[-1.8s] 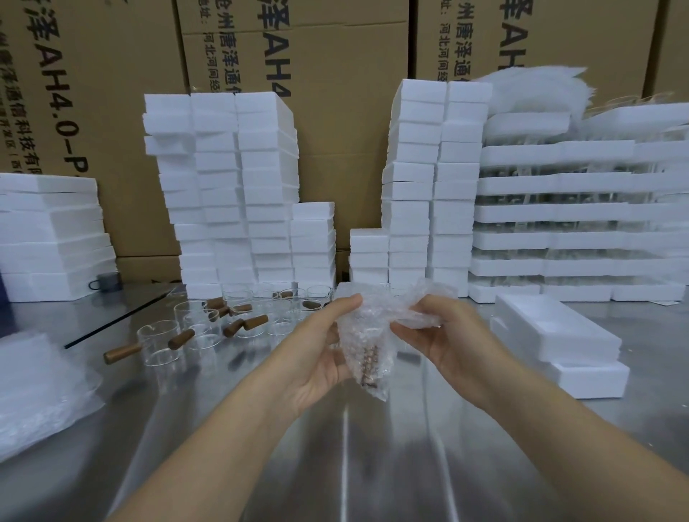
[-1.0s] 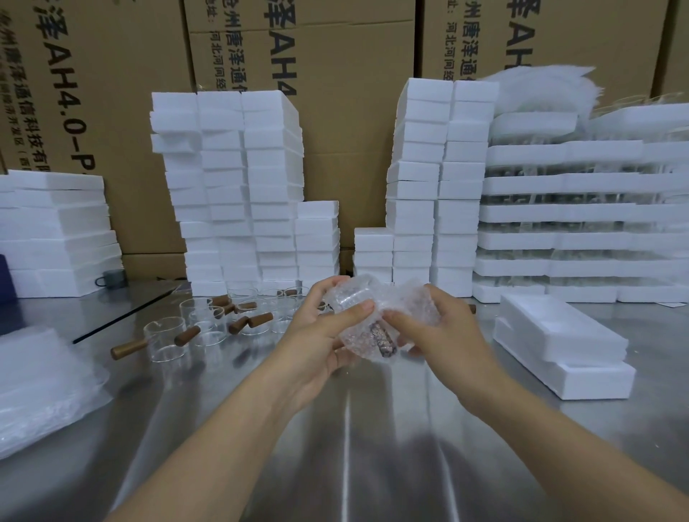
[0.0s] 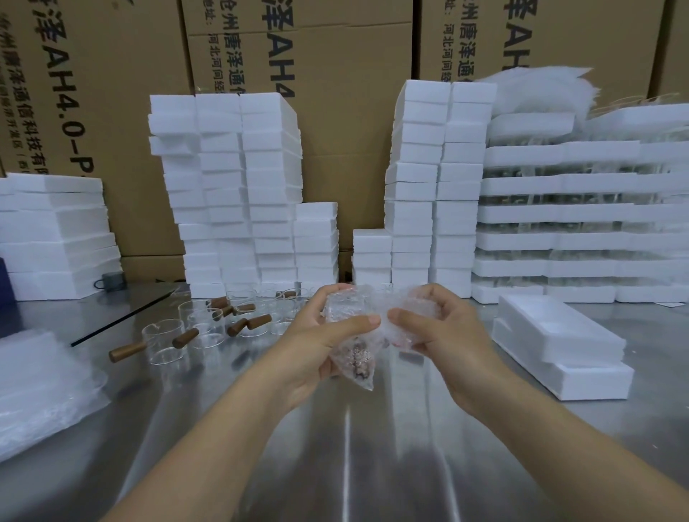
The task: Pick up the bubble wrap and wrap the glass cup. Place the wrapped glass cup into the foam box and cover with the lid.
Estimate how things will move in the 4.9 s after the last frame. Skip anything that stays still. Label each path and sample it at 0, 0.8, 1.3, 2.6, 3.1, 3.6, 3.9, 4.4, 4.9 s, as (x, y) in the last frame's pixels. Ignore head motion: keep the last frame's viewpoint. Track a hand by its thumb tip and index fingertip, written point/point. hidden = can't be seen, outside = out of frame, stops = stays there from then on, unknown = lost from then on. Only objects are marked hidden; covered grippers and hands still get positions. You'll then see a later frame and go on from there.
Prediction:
bubble-wrapped glass cup: (366, 326) (358, 333) (352, 323) (333, 326) (266, 285) (336, 311) (365, 326) (380, 344) (381, 352)
white foam box base: (560, 327) (560, 327) (560, 327) (541, 319) (397, 358) (399, 382) (398, 389) stops
left hand: (383, 326)/(364, 289) (378, 312)/(366, 295) (359, 300)/(334, 275) (348, 296)/(331, 301) (273, 253)/(273, 258) (365, 301)/(339, 281) (392, 334)/(369, 298) (394, 343)/(384, 309) (374, 321)/(374, 305)
right hand: (394, 315)/(401, 308) (387, 322)/(378, 315) (373, 326)/(383, 294) (525, 340)/(547, 307) (412, 355)/(399, 340) (416, 401)/(394, 375) (412, 403)/(391, 383) (410, 354)/(410, 340) (407, 354)/(424, 363)

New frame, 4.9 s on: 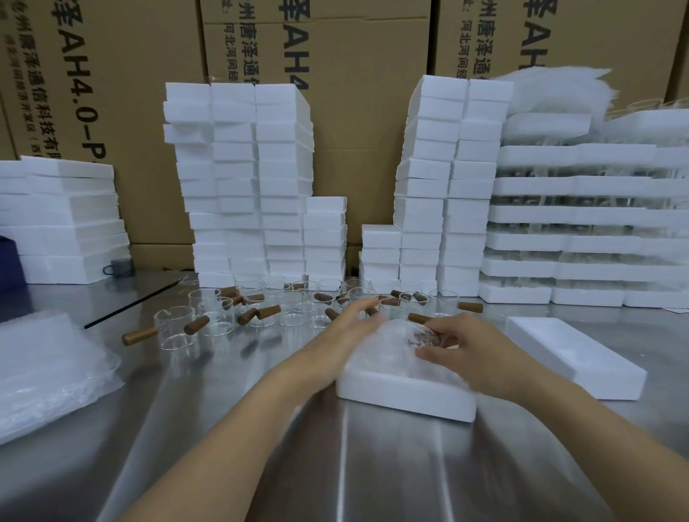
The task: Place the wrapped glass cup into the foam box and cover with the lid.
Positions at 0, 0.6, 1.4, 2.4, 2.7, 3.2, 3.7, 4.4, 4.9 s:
white foam box base: (407, 384) (415, 379) (415, 372) stops
white foam box lid: (576, 355) (576, 355) (576, 355) (576, 355) (576, 355) (576, 355) (465, 289) (409, 283) (408, 327)
left hand: (387, 314)/(387, 298) (355, 363)/(353, 359) (405, 354)/(387, 334) (388, 346)/(388, 318) (386, 354)/(386, 324) (383, 337)/(372, 307) (377, 317)/(365, 262) (346, 274)/(341, 272) (346, 308)/(342, 317)
right hand: (418, 348)/(435, 358) (418, 340)/(421, 343) (420, 360)/(414, 342) (406, 346)/(419, 363) (407, 361)/(420, 372) (507, 335)/(522, 312) (449, 302)/(452, 300) (458, 272)/(448, 279) (457, 314)/(456, 335)

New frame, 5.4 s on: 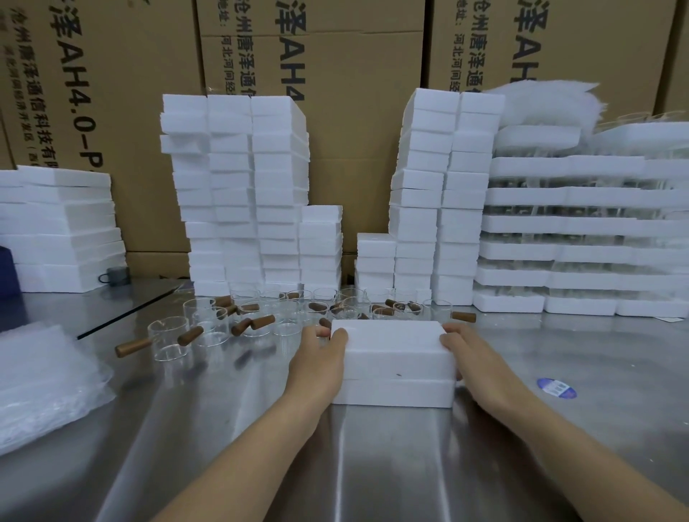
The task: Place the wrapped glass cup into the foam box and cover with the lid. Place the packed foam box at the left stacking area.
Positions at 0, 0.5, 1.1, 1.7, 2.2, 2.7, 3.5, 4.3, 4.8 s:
white foam box base: (392, 391) (385, 350) (338, 228) (385, 143) (412, 93) hidden hidden (377, 233) (377, 233)
white foam box lid: (392, 348) (395, 333) (369, 290) (412, 297) (376, 164) hidden hidden hidden (376, 214)
left hand: (336, 326)/(335, 329) (338, 312)/(340, 301) (380, 307)/(327, 283) (408, 325)/(368, 279) (368, 193)/(344, 189) unknown
right hand: (444, 333)/(434, 337) (451, 339)/(438, 314) (426, 310)/(418, 297) (425, 305)/(433, 278) (508, 315)/(509, 301) unknown

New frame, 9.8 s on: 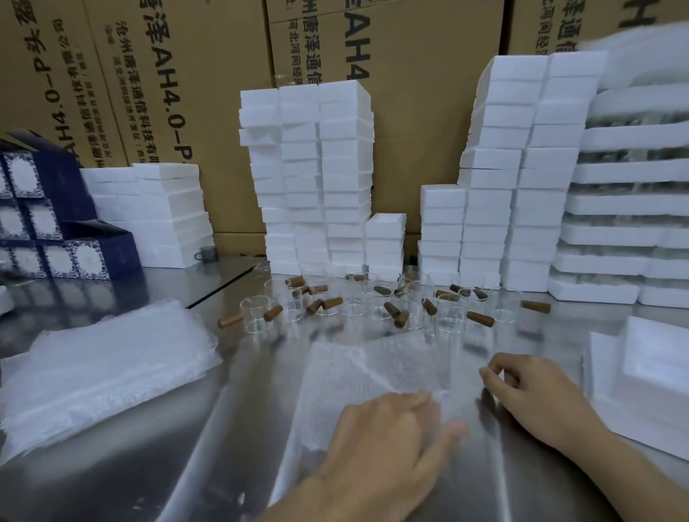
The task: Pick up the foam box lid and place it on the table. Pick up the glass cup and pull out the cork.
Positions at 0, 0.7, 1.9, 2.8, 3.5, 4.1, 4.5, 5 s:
bubble wrap sheet: (371, 387) (381, 410) stops
glass cup with wooden handle: (256, 313) hidden (449, 297) (440, 295) (462, 284) (451, 297) (449, 301) (443, 303)
left hand: (456, 410)/(449, 393) (250, 317)/(239, 282) (470, 322)/(480, 333) (458, 316)/(431, 260) (482, 321)/(444, 259) (471, 323)/(438, 272) (474, 325)/(439, 279) (464, 314)/(432, 298)
right hand: (483, 369)/(493, 390) (477, 365)/(486, 385) (472, 356)/(476, 361) (470, 334)/(463, 332) (518, 299)/(490, 328) (494, 310)/(475, 348) (499, 311)/(480, 346) (472, 332)/(475, 300)

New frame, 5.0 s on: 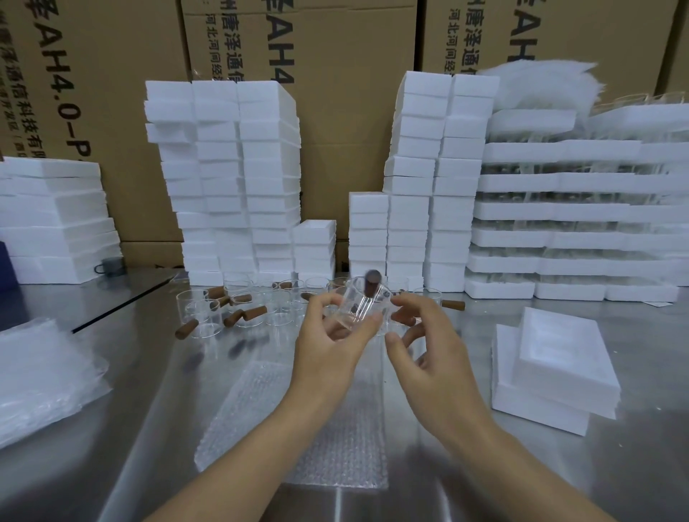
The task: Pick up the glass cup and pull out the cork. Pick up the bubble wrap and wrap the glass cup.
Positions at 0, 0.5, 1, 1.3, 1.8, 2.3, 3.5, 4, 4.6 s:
bubble wrap sheet: (298, 425) (298, 425) (298, 425) (298, 425) (298, 425) (298, 425) (321, 367) (339, 324) (346, 310)
glass cup with wooden handle: (363, 305) (365, 311) (377, 310) (377, 313) (380, 320) (366, 318) (365, 349) hidden hidden
left hand: (380, 314)/(352, 300) (342, 311)/(389, 326) (370, 305)/(386, 321) (364, 306)/(386, 322) (374, 313)/(387, 329) (357, 306)/(373, 318) (332, 302)/(337, 314) (405, 335)/(402, 335) (412, 341)/(411, 341)
right hand: (389, 331)/(391, 299) (375, 347)/(392, 298) (380, 341)/(399, 292) (381, 339)/(402, 294) (383, 345)/(400, 295) (395, 336)/(388, 335) (395, 351)/(395, 368) (387, 348)/(379, 358) (388, 352)/(375, 356)

